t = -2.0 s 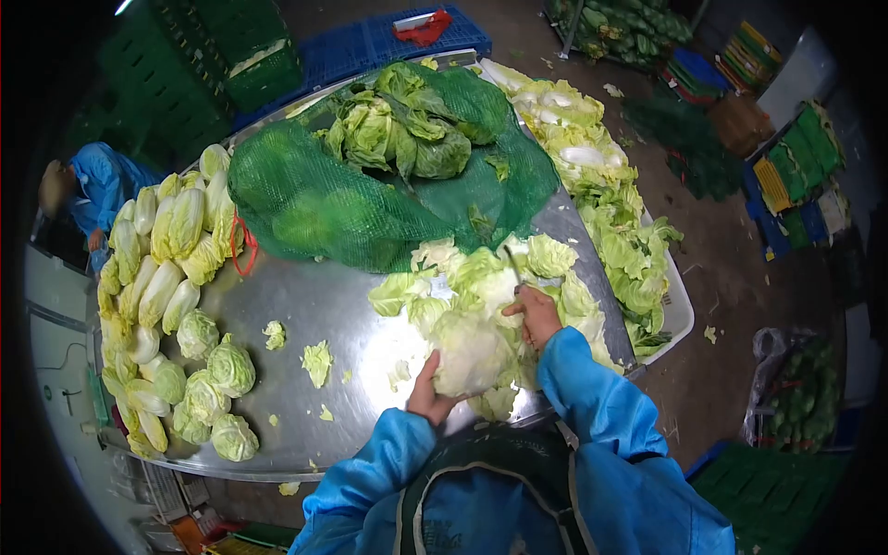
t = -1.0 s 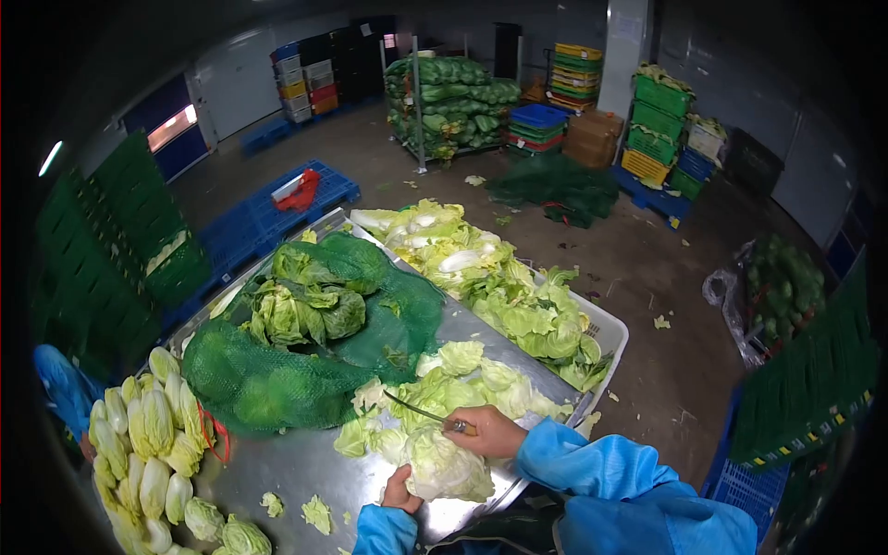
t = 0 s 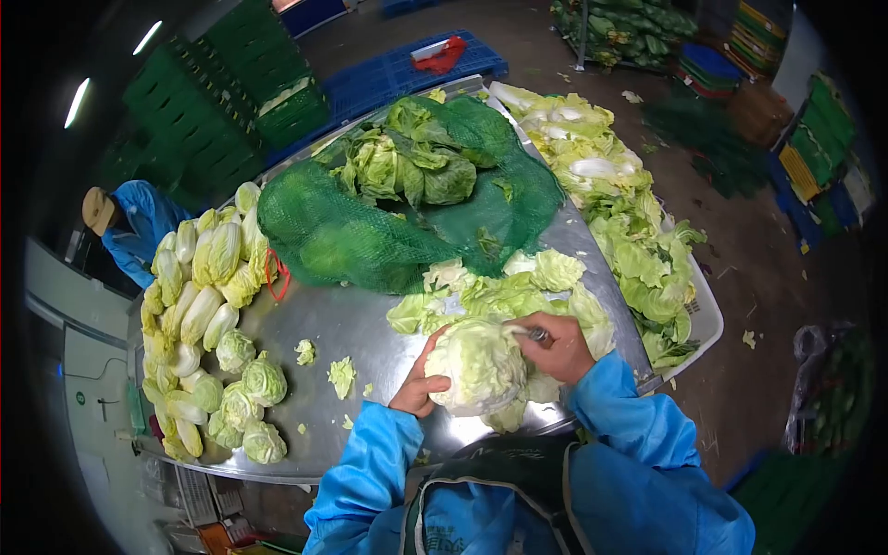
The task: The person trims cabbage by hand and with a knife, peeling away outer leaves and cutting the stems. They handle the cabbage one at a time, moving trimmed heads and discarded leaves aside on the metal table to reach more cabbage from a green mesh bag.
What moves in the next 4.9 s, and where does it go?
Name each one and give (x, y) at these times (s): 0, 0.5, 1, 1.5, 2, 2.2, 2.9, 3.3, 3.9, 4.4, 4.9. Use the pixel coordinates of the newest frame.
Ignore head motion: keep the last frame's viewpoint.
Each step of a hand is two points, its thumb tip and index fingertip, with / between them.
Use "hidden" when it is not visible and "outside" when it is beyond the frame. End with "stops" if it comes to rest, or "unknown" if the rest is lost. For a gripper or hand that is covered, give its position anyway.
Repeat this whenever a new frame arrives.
small knife: (527, 332) (633, 255) (521, 285) (473, 318) (471, 314) (502, 289) (496, 290) (353, 360) (376, 362) (483, 335) (425, 397)
pale round cabbage: (476, 365) (459, 376) (460, 399) (417, 365) (391, 367) (377, 377) (350, 384) (334, 390) (358, 398) (214, 380) (224, 377)
left hand: (451, 384)/(452, 327) (453, 407)/(439, 333) (447, 438)/(447, 355) (439, 383)/(439, 351) (343, 386)/(374, 363) (334, 394)/(361, 369) (333, 392)/(357, 368) (312, 392)/(338, 366) (328, 390)/(346, 372) (200, 391)/(207, 383) (221, 384)/(215, 375)
right hand: (515, 339)/(514, 326) (603, 273)/(606, 248) (508, 316)/(513, 322) (450, 358)/(451, 337) (444, 345)/(441, 346) (479, 318)/(481, 307) (480, 317)/(491, 297) (345, 413)/(336, 362) (363, 372)/(366, 357) (474, 359)/(480, 364) (422, 412)/(431, 419)

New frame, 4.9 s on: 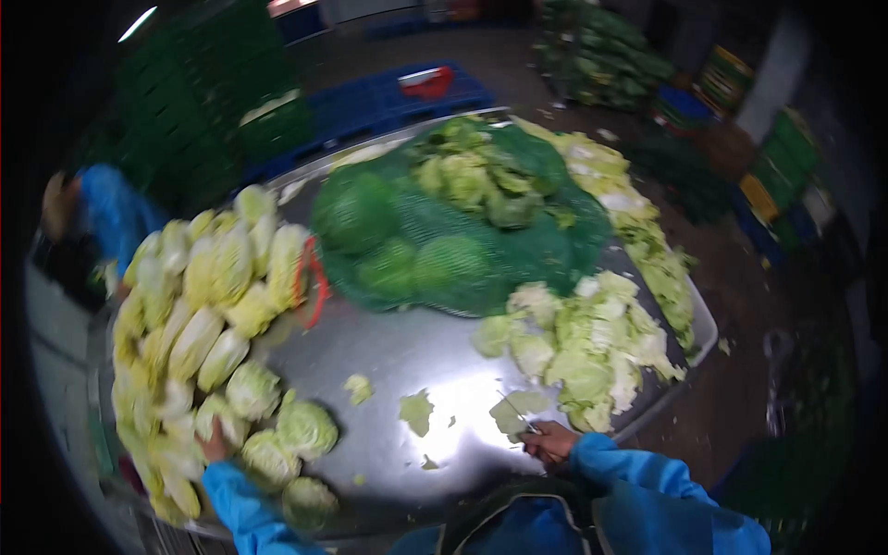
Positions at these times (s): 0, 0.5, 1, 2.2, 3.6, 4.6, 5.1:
small knife: (522, 418) (616, 337) (669, 313) (613, 310) hidden (627, 361) (606, 345)
round cabbage with green outer leaves: (451, 269) (451, 269) (465, 263) (571, 336) (559, 381) (574, 373) (583, 367)
pile of loose cabbage leaves: (590, 344) (625, 290) (644, 268) stops
left hand: (217, 428)/(209, 417) (273, 305)/(257, 288) (493, 236)/(467, 226) (570, 333)/(552, 304) (582, 389)/(551, 343) (592, 374)/(548, 342) (606, 358)/(570, 335)
right hand: (524, 432)/(528, 439) (613, 340)/(614, 347) (664, 320)/(663, 327) (606, 319)/(600, 305) (598, 405)/(599, 383) (627, 371)/(627, 346) (618, 359)/(617, 332)

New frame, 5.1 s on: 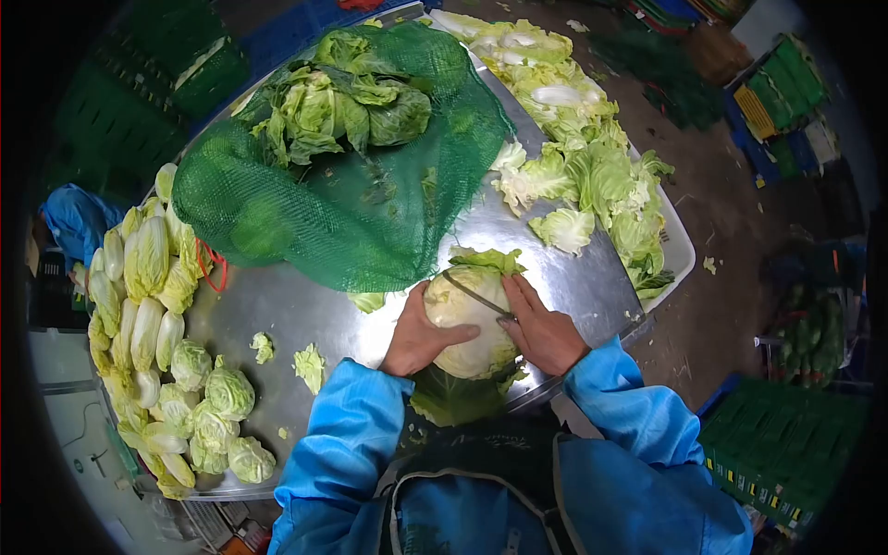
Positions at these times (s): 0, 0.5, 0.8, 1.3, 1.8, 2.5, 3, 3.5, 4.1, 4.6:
small knife: (488, 304) (537, 248) (568, 285) (479, 288) (538, 263) (491, 241) (553, 263) (489, 285) (535, 258) (480, 284)
round cabbage with green outer leaves: (470, 323) (477, 310) (448, 322) (461, 309) (444, 304) (467, 300) (453, 316) (468, 297) (454, 301) (466, 286)
left hand: (479, 327)/(444, 286) (469, 308)/(428, 259) (449, 337)/(402, 290) (468, 319)/(422, 276) (442, 320)/(398, 272) (471, 319)/(421, 266) (444, 348)/(408, 271) (481, 324)/(423, 260) (451, 328)/(410, 256) (486, 315)/(424, 256)
right hand: (503, 325)/(510, 284) (547, 281)/(545, 265) (565, 304)/(567, 289) (493, 309)/(502, 266) (546, 282)/(550, 263) (501, 263)/(505, 246) (539, 269)/(545, 248) (505, 300)/(514, 260) (541, 279)/(534, 280) (505, 297)/(510, 257)

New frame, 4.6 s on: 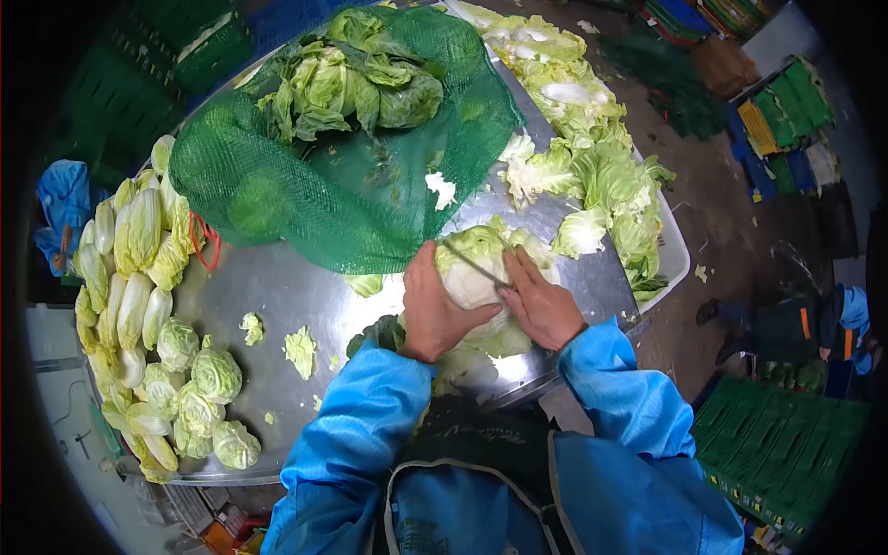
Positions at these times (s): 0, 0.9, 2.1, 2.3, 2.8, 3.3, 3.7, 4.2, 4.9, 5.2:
small knife: (486, 273) (530, 277) (490, 294) (494, 280) (541, 264) (504, 289) (484, 268) (487, 258) (480, 243) (488, 249)
round cabbage with green outer leaves: (472, 275) (468, 283) (480, 288) (483, 282) (456, 329) (475, 328) (465, 318) (473, 321) (470, 340) (468, 347)
left hand: (489, 306)/(431, 242) (476, 317)/(420, 262) (492, 320)/(446, 256) (500, 317)/(456, 254) (452, 371)/(411, 297) (480, 354)/(447, 285) (486, 339)/(432, 286) (487, 338)/(442, 287) (484, 375)/(462, 314) (477, 386)/(459, 322)
right hand: (511, 288)/(517, 248) (538, 285)/(543, 266) (509, 313)/(523, 268) (512, 292)/(528, 255) (541, 264)/(539, 263) (490, 299)/(507, 246) (468, 303)/(481, 268) (469, 283)/(490, 262) (470, 267)/(490, 259) (471, 268)/(492, 257)

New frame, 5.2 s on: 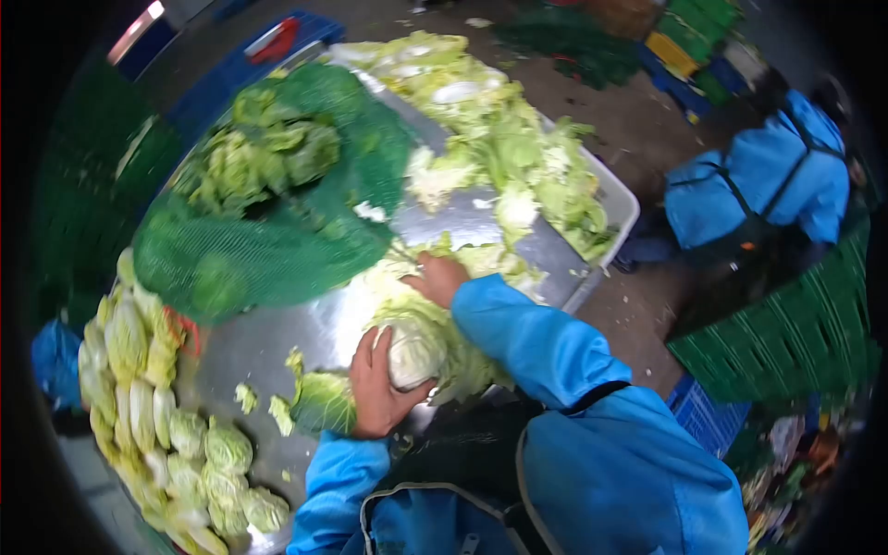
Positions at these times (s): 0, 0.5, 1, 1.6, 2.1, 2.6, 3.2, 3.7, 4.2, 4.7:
small knife: (413, 259) (409, 287) (403, 322) (403, 301) (410, 231) (390, 273) (399, 268) (415, 258) (371, 302) (381, 318)
round cabbage with green outer leaves: (411, 350) (356, 359) (373, 340) (370, 327) (368, 332) (352, 302) (362, 271) (350, 295) (358, 341) (376, 337)
left hand: (434, 384)/(393, 330) (374, 382)/(330, 347) (341, 343)/(356, 328) (329, 330)/(367, 316) (327, 341)/(363, 326) (358, 340)/(311, 328) (378, 295)/(325, 256) (365, 326)/(312, 285) (348, 349)/(323, 331) (382, 343)/(347, 324)
right hand: (403, 281)/(421, 265) (415, 248)/(436, 232) (390, 353)/(382, 302) (384, 318)/(391, 281) (396, 253)/(415, 255) (383, 308)/(393, 282) (416, 297)/(423, 284) (418, 277)/(421, 264) (375, 338)/(383, 301) (399, 327)/(406, 301)

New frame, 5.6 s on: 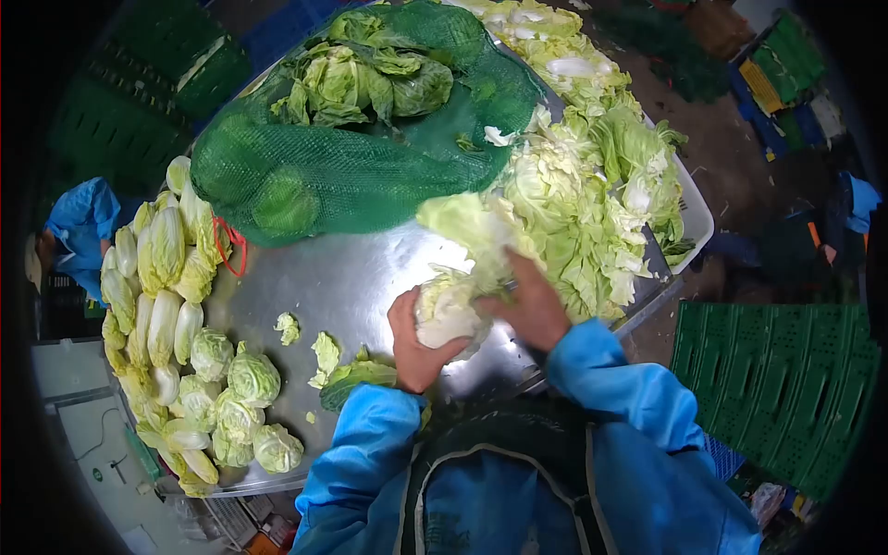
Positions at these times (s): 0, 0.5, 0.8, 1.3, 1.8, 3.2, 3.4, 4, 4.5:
small knife: (508, 284) (530, 234) (434, 270) (426, 258) (405, 286) (439, 282) (439, 272) (428, 271) (447, 267)
round cabbage with green outer leaves: (451, 315) (451, 321) (450, 320) (434, 324) (406, 340) (422, 321) (419, 319) (401, 302) (405, 307)
left hand: (462, 340)/(417, 292) (464, 354)/(417, 292) (471, 346)/(414, 288) (454, 348)/(389, 298) (399, 350)/(367, 317) (427, 333)/(387, 296) (418, 337)/(393, 288) (388, 299)/(377, 271) (356, 310)/(403, 288)
right hand: (488, 291)/(511, 248) (496, 250)/(516, 231) (435, 306)/(446, 292) (430, 271)/(439, 265) (395, 303)/(407, 281) (432, 304)/(430, 276) (434, 282)/(436, 268) (424, 304)/(427, 279) (438, 308)/(441, 276)

